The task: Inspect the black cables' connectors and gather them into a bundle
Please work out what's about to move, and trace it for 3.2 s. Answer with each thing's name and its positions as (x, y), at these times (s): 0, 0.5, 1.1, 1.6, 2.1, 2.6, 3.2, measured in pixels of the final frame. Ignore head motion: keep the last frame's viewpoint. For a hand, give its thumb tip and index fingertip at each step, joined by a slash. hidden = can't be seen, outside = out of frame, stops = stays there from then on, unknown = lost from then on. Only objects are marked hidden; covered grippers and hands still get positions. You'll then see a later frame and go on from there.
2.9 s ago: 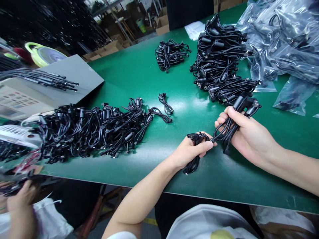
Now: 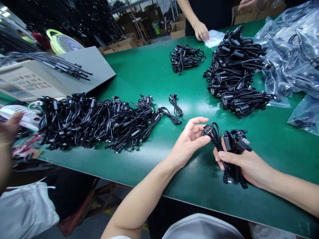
bundle of black cables: (235, 157) (233, 157) (251, 133) (248, 135) (245, 136) (238, 135) (237, 135)
coiled black cable: (219, 146) (218, 148) (238, 125) (234, 124) (233, 125) (229, 128) (229, 128)
left hand: (212, 137)/(208, 122) (211, 136)/(211, 127) (229, 161)/(223, 149) (225, 150)/(224, 155) (227, 150)/(224, 155) (210, 135)/(212, 130) (209, 134)/(211, 129)
right hand: (216, 152)/(223, 155) (217, 150)/(217, 154) (234, 122)/(232, 121) (230, 126)/(230, 125) (229, 125)/(228, 126) (226, 127)/(227, 126) (226, 127)/(225, 125)

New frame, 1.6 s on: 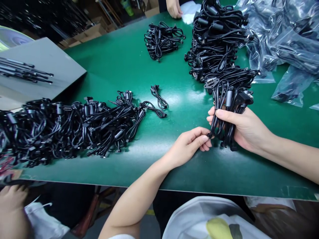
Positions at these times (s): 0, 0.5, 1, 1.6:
bundle of black cables: (231, 118) (229, 119) (224, 118) (223, 119)
left hand: (211, 136)/(211, 141) (212, 136)/(211, 141) (194, 123)/(196, 117) (192, 123)/(195, 117)

